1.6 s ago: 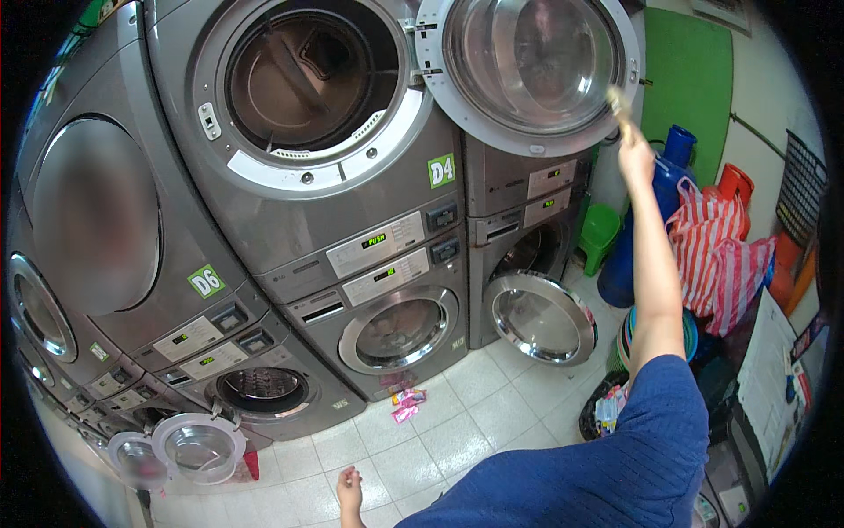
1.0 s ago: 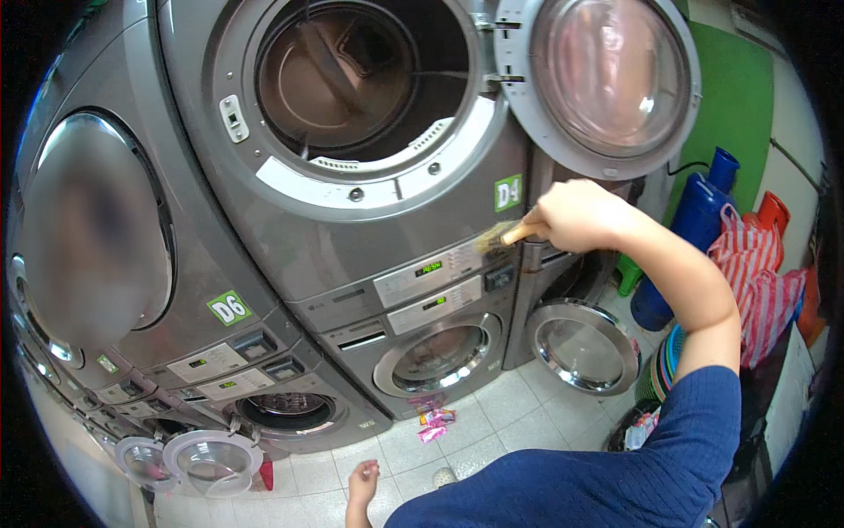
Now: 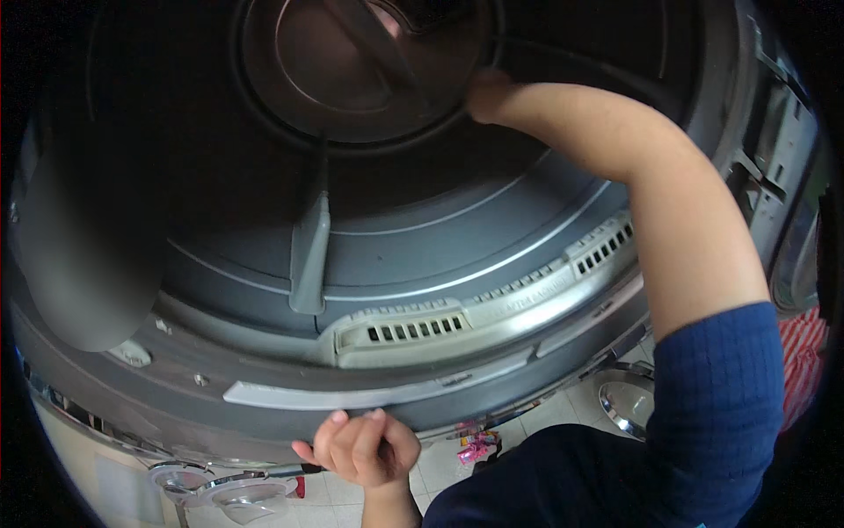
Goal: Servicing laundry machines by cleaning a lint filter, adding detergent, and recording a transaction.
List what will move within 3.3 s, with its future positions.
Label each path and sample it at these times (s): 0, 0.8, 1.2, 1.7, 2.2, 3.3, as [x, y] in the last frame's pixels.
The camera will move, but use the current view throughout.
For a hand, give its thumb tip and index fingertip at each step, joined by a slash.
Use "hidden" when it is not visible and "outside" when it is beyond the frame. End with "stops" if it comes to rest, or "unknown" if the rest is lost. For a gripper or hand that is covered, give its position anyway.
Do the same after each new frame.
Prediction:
wooden-handled paintbrush: hidden [312, 173] [788, 341] [765, 318] hidden [775, 331]
left hand: [366, 421]/[379, 419] [391, 415]/[403, 415] [391, 429]/[402, 426] [385, 496]/[385, 498] [329, 488]/[330, 491] [388, 411]/[398, 411]
right hand: [474, 107]/[470, 106] [401, 171]/[403, 158] [750, 302]/[739, 317] [760, 284]/[744, 291] [718, 299]/[700, 309] [778, 315]/[778, 295]

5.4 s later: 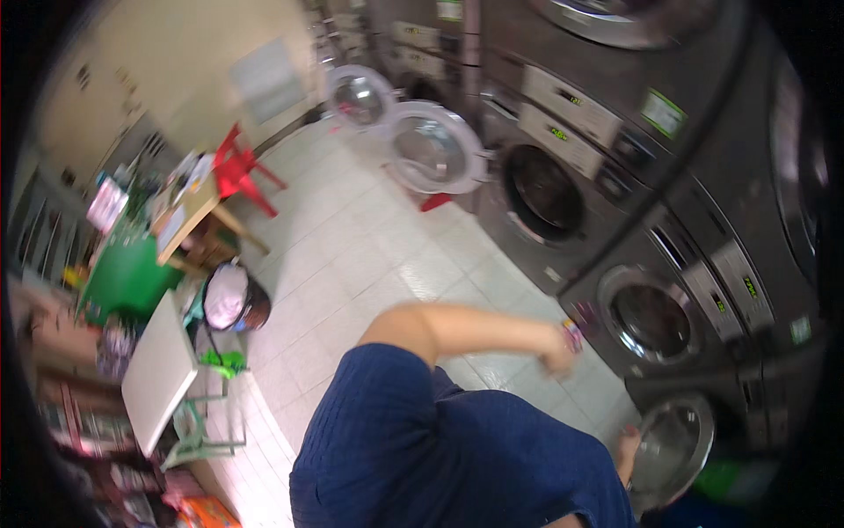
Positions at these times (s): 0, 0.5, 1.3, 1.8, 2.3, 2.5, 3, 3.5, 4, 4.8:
dark-handled scissors: hidden hidden [218, 150] [218, 150] [266, 110] [294, 93] [335, 95] [345, 95] [346, 97] [325, 64]
Ariel detergent sachet: hidden hidden [347, 110] [347, 110] [347, 110] [347, 110] [347, 110] [347, 110] [352, 111] [313, 54]
left hand: [559, 371]/[571, 365] [311, 317]/[308, 312] [223, 167]/[223, 168] [218, 174]/[214, 175] [262, 114]/[261, 115] [295, 95]/[296, 98] [339, 110]/[337, 114] [351, 120]/[345, 124] [354, 117]/[351, 112] [319, 58]/[323, 55]
right hand: [624, 441]/[628, 436] [446, 288]/[450, 288] [287, 145]/[287, 146] [344, 119]/[349, 121] [283, 90]/[277, 87] [300, 91]/[298, 93] [331, 95]/[339, 93] [340, 95]/[347, 93] [341, 97]/[348, 94] [321, 65]/[327, 65]

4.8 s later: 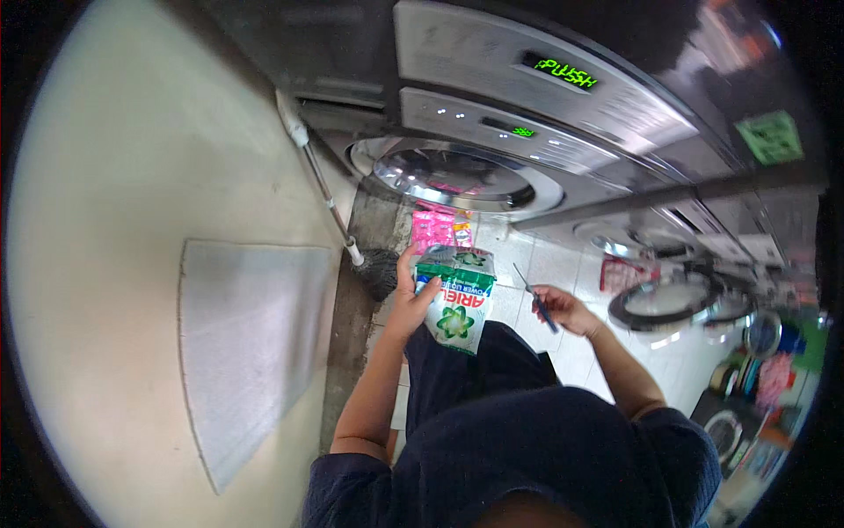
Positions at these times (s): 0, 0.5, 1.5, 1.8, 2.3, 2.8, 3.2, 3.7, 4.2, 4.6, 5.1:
dark-handled scissors: [538, 302] [565, 444] outside outside outside outside outside outside outside outside outside
Ariel detergent sachet: [456, 309] [494, 422] outside outside outside outside outside outside outside outside outside
Ariel detergent sachet: [459, 259] [552, 405] outside outside outside outside outside outside outside outside outside
left hand: [439, 280]/[416, 247] [487, 358]/[501, 327] outside outside outside outside outside outside outside outside outside
right hand: [541, 319]/[530, 295] [541, 479]/[549, 417] outside outside outside outside outside outside outside outside outside

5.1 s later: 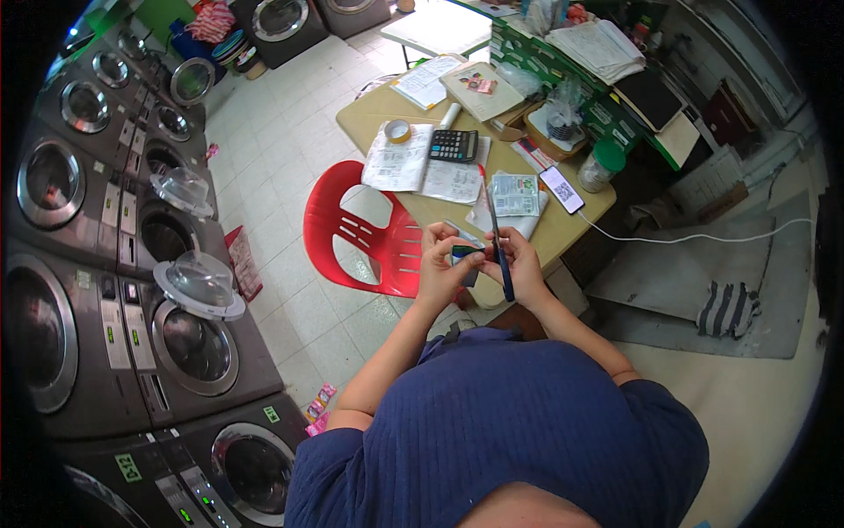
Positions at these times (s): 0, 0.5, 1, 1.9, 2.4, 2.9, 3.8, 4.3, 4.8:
dark-handled scissors: [500, 251] [450, 272] [462, 265] [436, 295] [433, 297] [490, 243] hidden hidden hidden
Ariel detergent sachet: [466, 261] [424, 292] [392, 295] [388, 332] [398, 329] [324, 355] [235, 470] [232, 523] outside
left hand: [479, 254]/[471, 246] [430, 287]/[427, 280] [378, 282]/[375, 268] [381, 321]/[374, 299] [392, 325]/[382, 298] [319, 355]/[290, 336] outside outside outside
right hand: [476, 264]/[487, 236] [437, 300]/[435, 257] [460, 290]/[445, 244] [460, 330]/[436, 287] [452, 323]/[436, 289] [482, 260]/[476, 240] [240, 473]/[236, 471] [232, 523]/[231, 525] outside

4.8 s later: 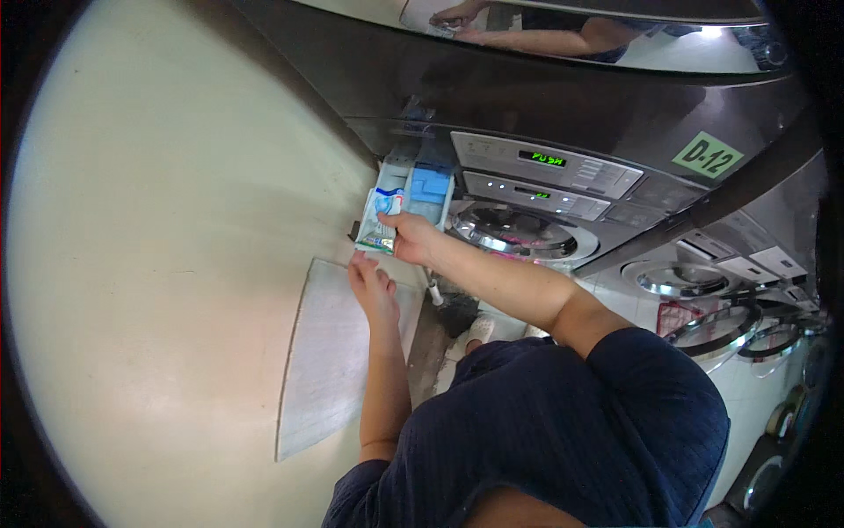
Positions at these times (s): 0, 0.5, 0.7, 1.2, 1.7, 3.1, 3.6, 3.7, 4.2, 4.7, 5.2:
Ariel detergent sachet: [381, 220] [374, 206] [374, 211] [378, 208] [386, 217] [402, 210] [486, 257] [511, 284] [581, 420] [556, 486] [578, 495]
washer detergent drawer: [406, 211] [406, 211] [406, 211] [406, 211] [406, 211] [406, 211] [415, 172] [418, 172] hidden hidden hidden
left hand: [365, 257]/[366, 252] [364, 223]/[352, 219] [360, 226]/[356, 219] [368, 222]/[372, 238] [372, 228]/[381, 244] [393, 253]/[394, 271] [418, 178]/[419, 177] [417, 171]/[417, 167] [566, 426]/[569, 422] [558, 491]/[564, 485] [578, 500]/[586, 493]
right hand: [378, 215]/[374, 211] [370, 204]/[366, 203] [372, 203]/[367, 203] [370, 215]/[361, 213] [385, 199]/[378, 199] [385, 184]/[389, 190] [475, 269]/[483, 266] [500, 294]/[506, 285] [567, 445]/[603, 437] outside outside

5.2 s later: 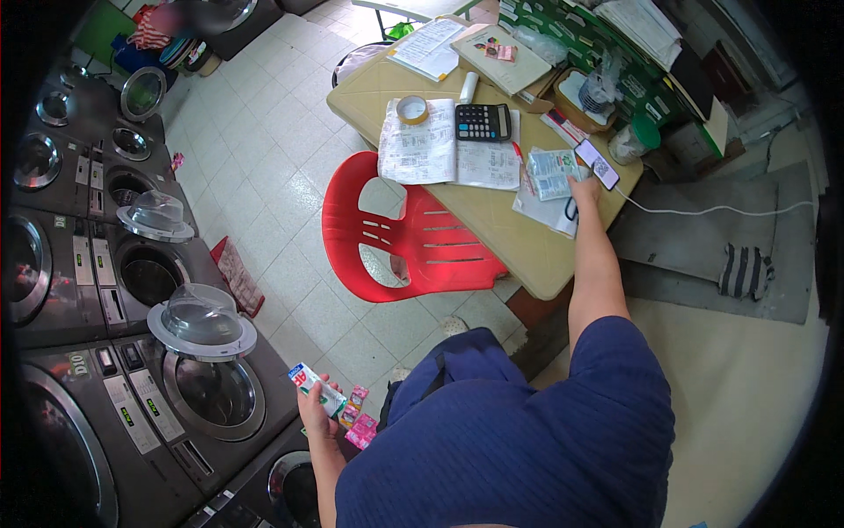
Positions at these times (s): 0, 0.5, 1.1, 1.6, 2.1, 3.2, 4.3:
dark-handled scissors: [574, 201] [580, 207] [340, 99] [111, 100] [135, 60] [175, 17] [164, 8]
Ariel detergent sachet: [316, 389] [287, 365] [190, 244] [148, 155] [156, 82] [182, 54] hidden
Ariel detergent sachet: [554, 173] [564, 178] [284, 72] [132, 126] [150, 69] [173, 23] [166, 15]
left hand: [317, 383]/[311, 373] [284, 360]/[280, 353] [187, 234]/[191, 224] [149, 144]/[156, 142] [161, 74]/[161, 74] [182, 48]/[183, 53] [169, 20]/[169, 19]
right hand: [579, 179]/[585, 181] [585, 186]/[591, 189] [332, 60]/[336, 61] [149, 106]/[153, 107] [159, 64]/[162, 64] [183, 24]/[183, 23] [173, 15]/[175, 15]

